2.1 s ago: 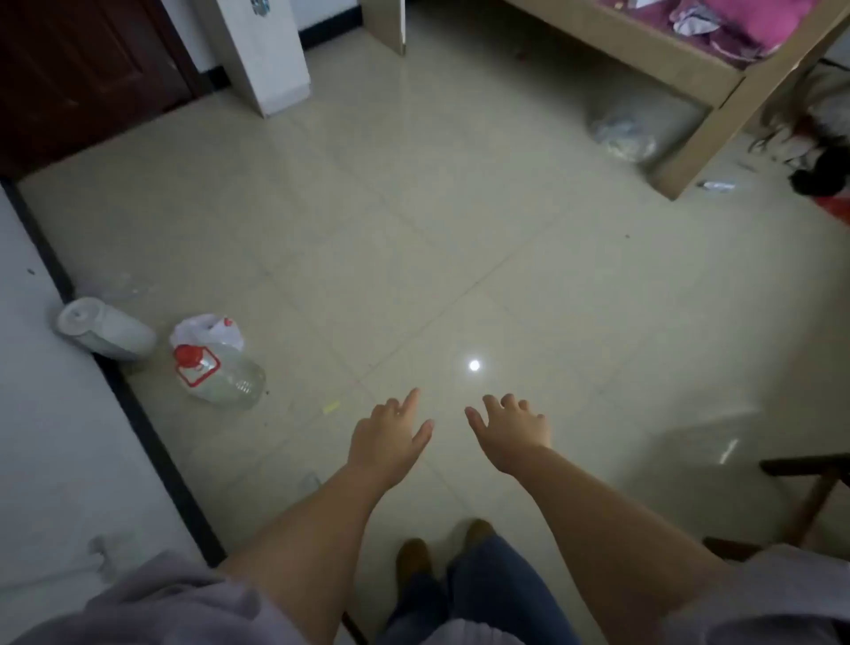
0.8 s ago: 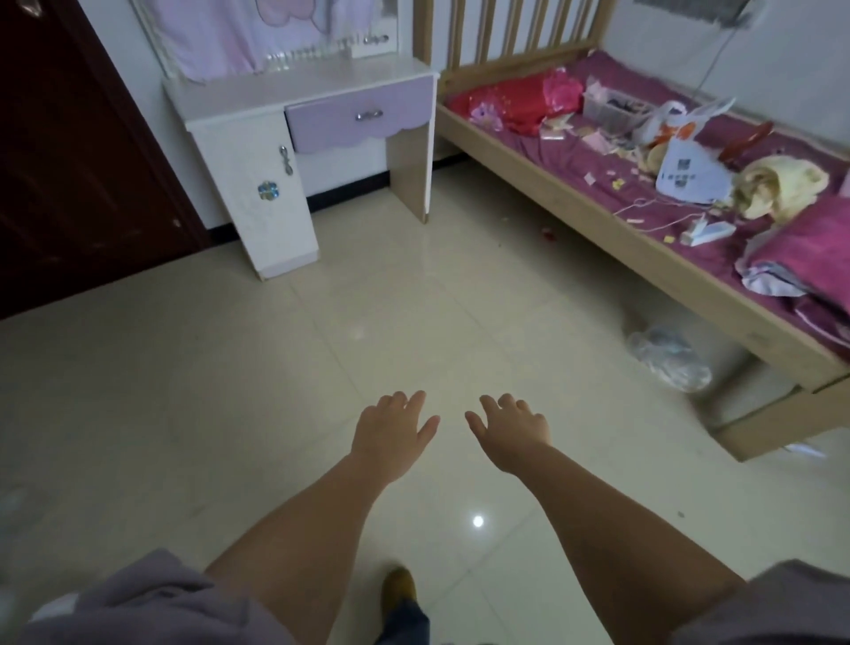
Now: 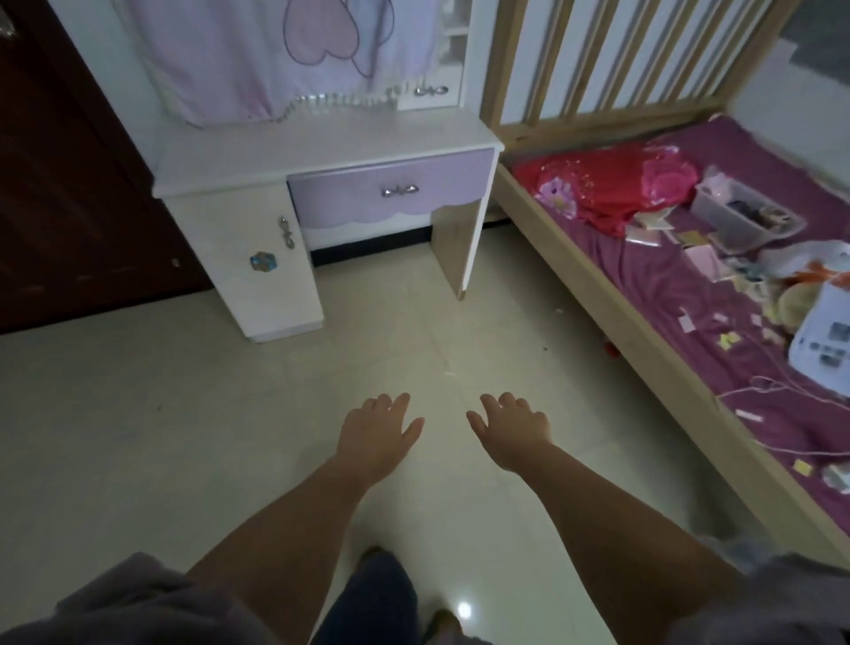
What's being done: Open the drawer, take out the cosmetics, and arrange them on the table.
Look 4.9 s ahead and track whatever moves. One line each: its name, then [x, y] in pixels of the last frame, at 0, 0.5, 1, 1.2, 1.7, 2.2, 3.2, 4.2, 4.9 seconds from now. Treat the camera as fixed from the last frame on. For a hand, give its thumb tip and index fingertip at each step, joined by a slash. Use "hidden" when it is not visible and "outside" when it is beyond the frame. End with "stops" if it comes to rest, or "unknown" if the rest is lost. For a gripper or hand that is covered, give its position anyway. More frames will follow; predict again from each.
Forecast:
drawer with lilac front: [392, 190] [392, 190] [392, 190] [392, 190] [404, 190] [407, 200] [417, 220] [406, 205] [408, 199]
left hand: [419, 415]/[406, 388] [396, 238]/[388, 228] [381, 160]/[376, 158] [383, 159]/[377, 151] [385, 164]/[381, 152] [386, 164]/[381, 153] [387, 165]/[380, 152] [387, 167]/[381, 155] [431, 191]/[435, 188]
right hand: [470, 411]/[484, 399] [438, 246]/[448, 249] [419, 191]/[421, 195] [413, 198]/[414, 203] [413, 190]/[409, 195] [422, 212]/[419, 212] [428, 237]/[425, 236] [421, 224]/[417, 217] [475, 184]/[468, 185]

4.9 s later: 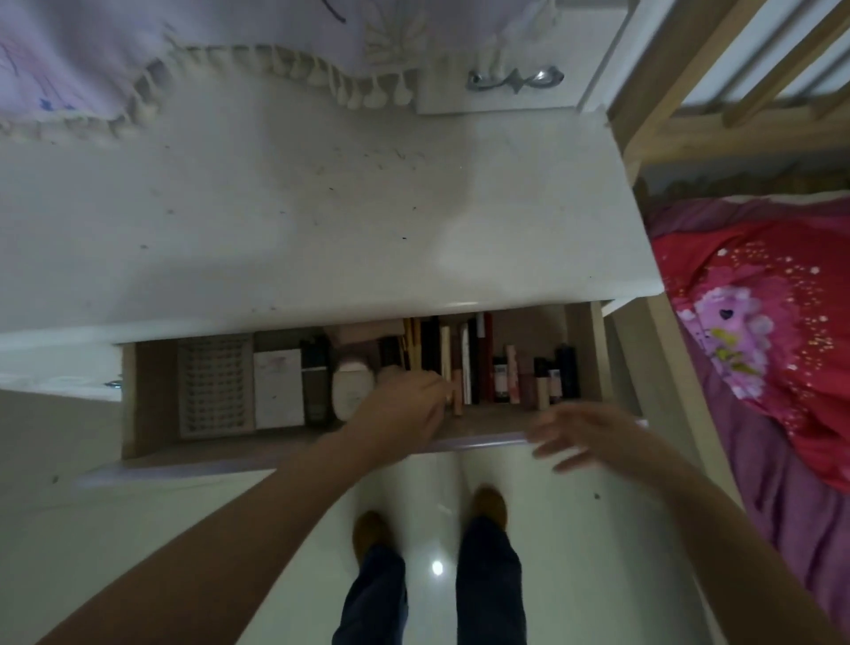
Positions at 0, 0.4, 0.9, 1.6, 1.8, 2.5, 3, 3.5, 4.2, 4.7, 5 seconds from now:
black and white lip balm: [501, 379] [512, 383] [517, 378] [478, 197] stops
slim pink lip tube: [513, 374] [517, 372] [532, 372] [492, 201] [505, 193] stops
red lip pencil: [489, 356] hidden hidden hidden hidden [490, 378] [496, 374] [446, 226] [470, 205] stops
mauve lip gloss: [527, 382] [527, 382] [527, 382] [527, 382] [527, 382] [528, 382] [544, 373] [535, 200] [516, 196] stops
black eyeliner pen: [474, 362] [474, 362] [474, 362] [474, 362] [474, 362] [474, 362] [474, 362] [474, 362] [474, 362] [472, 384] [479, 378]
maroon pen with silver cap: [482, 358] [482, 358] [482, 358] [482, 358] [482, 358] [482, 358] [482, 358] [482, 358] [482, 358] [487, 372] [496, 372]
left hand: [438, 404]/[453, 383] [489, 373]/[490, 359] [510, 371]/[510, 355] [476, 175]/[474, 172] [467, 178]/[461, 163] [488, 336]/[480, 315] [500, 343]/[497, 333] [450, 158]/[445, 161] [481, 336]/[487, 336] [463, 336]/[461, 323] [487, 351]/[482, 326]
right hand: [552, 419]/[532, 426] [520, 353]/[505, 346] [520, 355]/[519, 352] [487, 166]/[484, 166] [509, 164]/[505, 157] [530, 369]/[522, 350] [536, 365]/[532, 353] [533, 166]/[528, 173] [549, 312]/[543, 316] [482, 330]/[477, 313] [502, 343]/[495, 320]

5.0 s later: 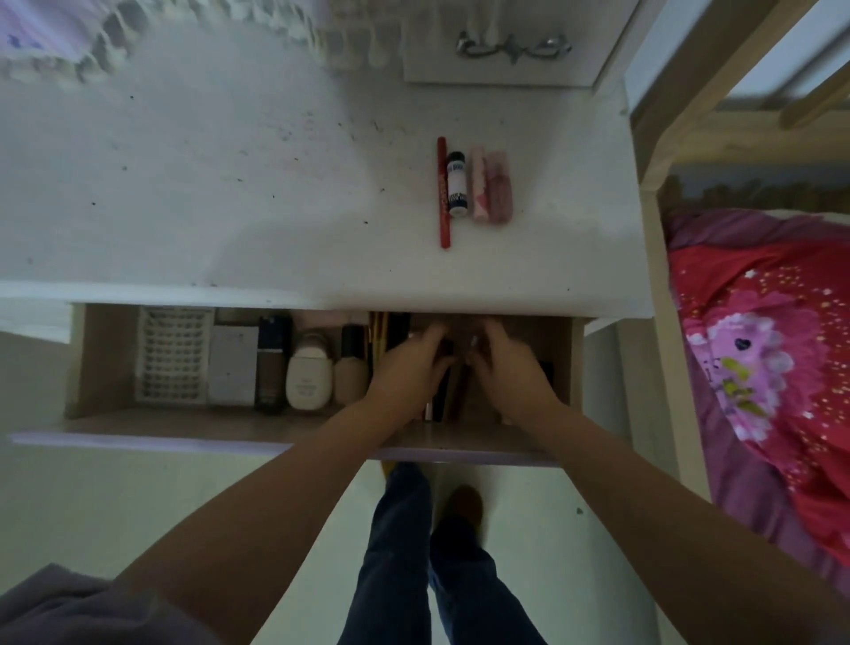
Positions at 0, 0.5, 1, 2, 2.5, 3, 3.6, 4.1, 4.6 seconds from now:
black eyeliner pen: [442, 383] [399, 199] [422, 199] stops
maroon pen with silver cap: [462, 379] [427, 186] [435, 196] stops
silver-white makeup pen: [432, 373] [432, 373] [432, 373] [434, 391] [392, 252] [412, 204] stops
small concealer with black cap: [508, 398] [508, 398] [508, 398] [495, 398] [533, 278] [516, 197] stops
peach lip gloss tube: [422, 386] [422, 386] [422, 386] [422, 386] [422, 386] [422, 386] [422, 392] [421, 384] [389, 202]
black and white lip balm: [526, 398] [526, 398] [526, 398] [526, 398] [526, 398] [526, 398] [521, 400] [516, 401] [544, 196]
left hand: [451, 356]/[452, 328] [391, 140]/[386, 128] [397, 176]/[402, 174] [436, 349]/[442, 322] [384, 199]/[382, 180] [395, 152]/[398, 144] [422, 364]/[429, 339] [437, 366]/[443, 342] [381, 137]/[382, 124]
right hand: [470, 350]/[466, 323] [429, 109]/[423, 100] [460, 138]/[449, 137] [493, 382]/[488, 364] [534, 237]/[536, 236] [537, 161]/[529, 158] [540, 418]/[538, 400] [507, 399]/[505, 387] [547, 152]/[545, 167]

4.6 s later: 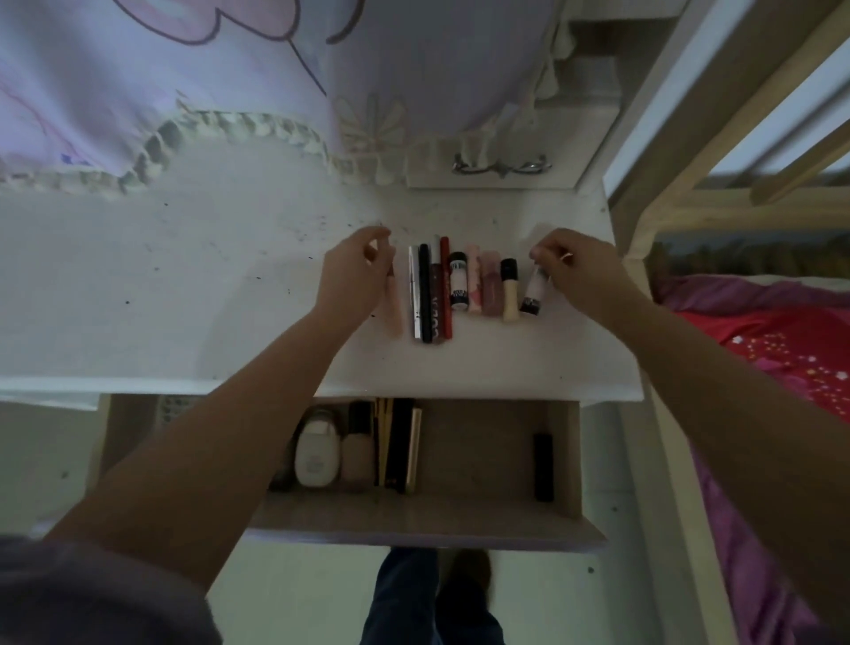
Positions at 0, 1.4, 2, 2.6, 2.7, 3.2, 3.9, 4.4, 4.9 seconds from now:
gold mascara tube: [414, 450] [474, 465] [409, 416] [388, 281] [370, 284] stops
navy cosmetic tube: [543, 467] hidden [551, 392] [548, 287] stops
short black makeup pencil: hidden hidden hidden hidden hidden hidden [367, 431] [322, 288] [358, 294]
long black eyebrow pencil: hidden [455, 434] [439, 456] [439, 456] [439, 456] [443, 454] [439, 449] [365, 278] [364, 277]
left hand: [386, 240]/[387, 226] [485, 456]/[465, 419] [415, 407]/[409, 414] [391, 251]/[377, 268] [374, 276]/[367, 292] [394, 426]/[394, 414] [369, 426]/[360, 436] [321, 254]/[312, 224] [330, 373]/[331, 382]
right hand: [536, 251]/[535, 263] [524, 460]/[523, 439] [546, 376]/[556, 354] [552, 250]/[558, 249] [560, 268]/[555, 268] [461, 426]/[458, 463] [449, 430]/[439, 446] [352, 229]/[368, 229] [358, 400]/[363, 407]

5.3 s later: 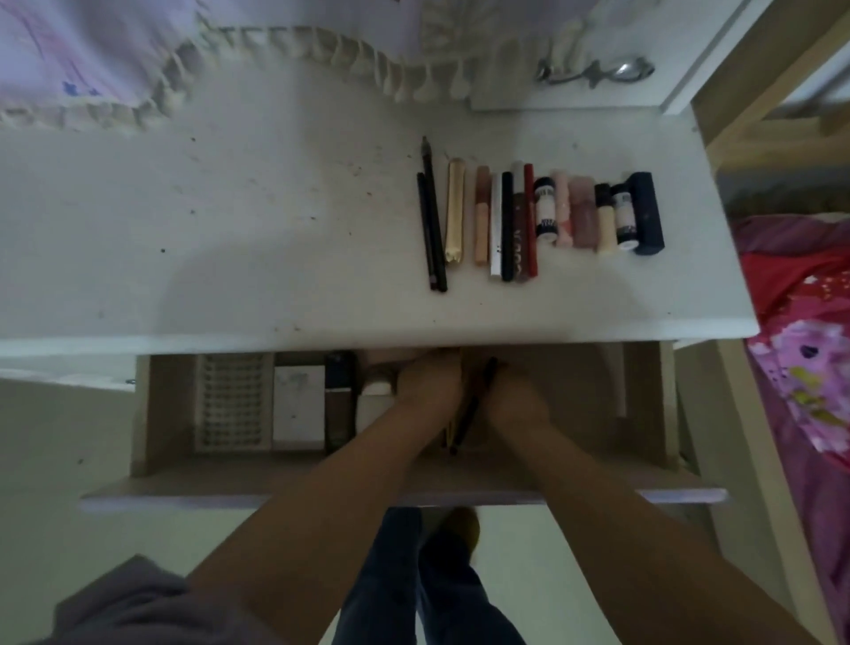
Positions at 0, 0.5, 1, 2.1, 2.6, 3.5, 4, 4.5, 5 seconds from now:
short black makeup pencil: [474, 404] [508, 400] [416, 224] [426, 212] stops
yellow brush with dark tip: [452, 423] [461, 397] [378, 228] [412, 213] stops
yellow brush with blond bristles: hidden hidden [440, 395] [464, 397] [523, 369] [387, 234] [398, 209] stops
thin black brush with gold ferrule: hidden hidden hidden hidden [467, 362] [336, 224] [337, 241] stops
thin yellow brush: hidden hidden hidden hidden hidden [440, 379] [449, 390] [455, 398] [521, 374]
round foundation bottle with black cap: [423, 400] [423, 400] [423, 400] [423, 400] [423, 400] [423, 400] [423, 400] [428, 390] [453, 419]
left hand: [455, 363]/[448, 352] [472, 411]/[474, 400] [371, 195]/[362, 210] [433, 363]/[431, 363] [455, 377]/[456, 381] [347, 193]/[333, 213] [385, 333]/[368, 360] [436, 402]/[412, 389] [459, 454]/[446, 416]
right hand: [486, 376]/[487, 373] [511, 391]/[514, 390] [402, 178]/[414, 155] [462, 369]/[465, 371] [527, 372]/[532, 360] [369, 209]/[376, 150] [407, 364]/[414, 373] [471, 368]/[469, 376] [514, 377]/[519, 378]

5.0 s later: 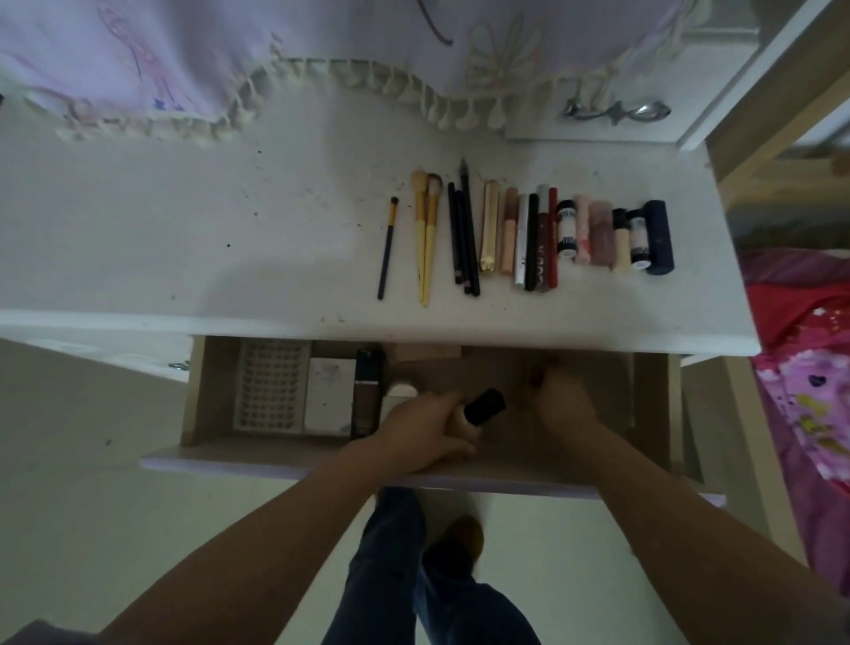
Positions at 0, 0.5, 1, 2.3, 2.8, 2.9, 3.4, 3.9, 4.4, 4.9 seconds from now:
thin yellow brush: [535, 382] [393, 223] [393, 225] [390, 251] stops
round foundation bottle with black cap: [471, 415] [317, 197] [409, 99] stops
square dark foundation bottle: [367, 392] [367, 392] [367, 392] [368, 412] [361, 408] [332, 387] [296, 67] [310, 63] stops
white oval bottle: [397, 400] [397, 400] [397, 400] [406, 415] [405, 417] [401, 393] [341, 65] [348, 80] stops
flat white box: [329, 395] [329, 395] [329, 395] [329, 395] [329, 395] [329, 395] [329, 395] [329, 395] [341, 398] [334, 419]
flat peach cosmetic case: [424, 352] [424, 352] [424, 352] [424, 352] [424, 352] [424, 352] [419, 354] [413, 355] [408, 357] [423, 413]
left hand: [475, 447]/[465, 413] [336, 220]/[323, 188] [428, 120]/[415, 98] [385, 372]/[384, 334] [369, 427]/[369, 399] [345, 403]/[347, 373] [310, 77]/[294, 72] [280, 97]/[258, 51] [336, 361]/[343, 341] [334, 409]/[339, 395]
right hand: [529, 383]/[533, 385] [373, 216]/[381, 199] [390, 222]/[400, 224] [401, 399]/[418, 384] [399, 413]/[401, 404] [397, 393]/[391, 378] [346, 65]/[356, 49] [300, 74]/[301, 19] [399, 364]/[398, 327] [409, 408]/[419, 414]

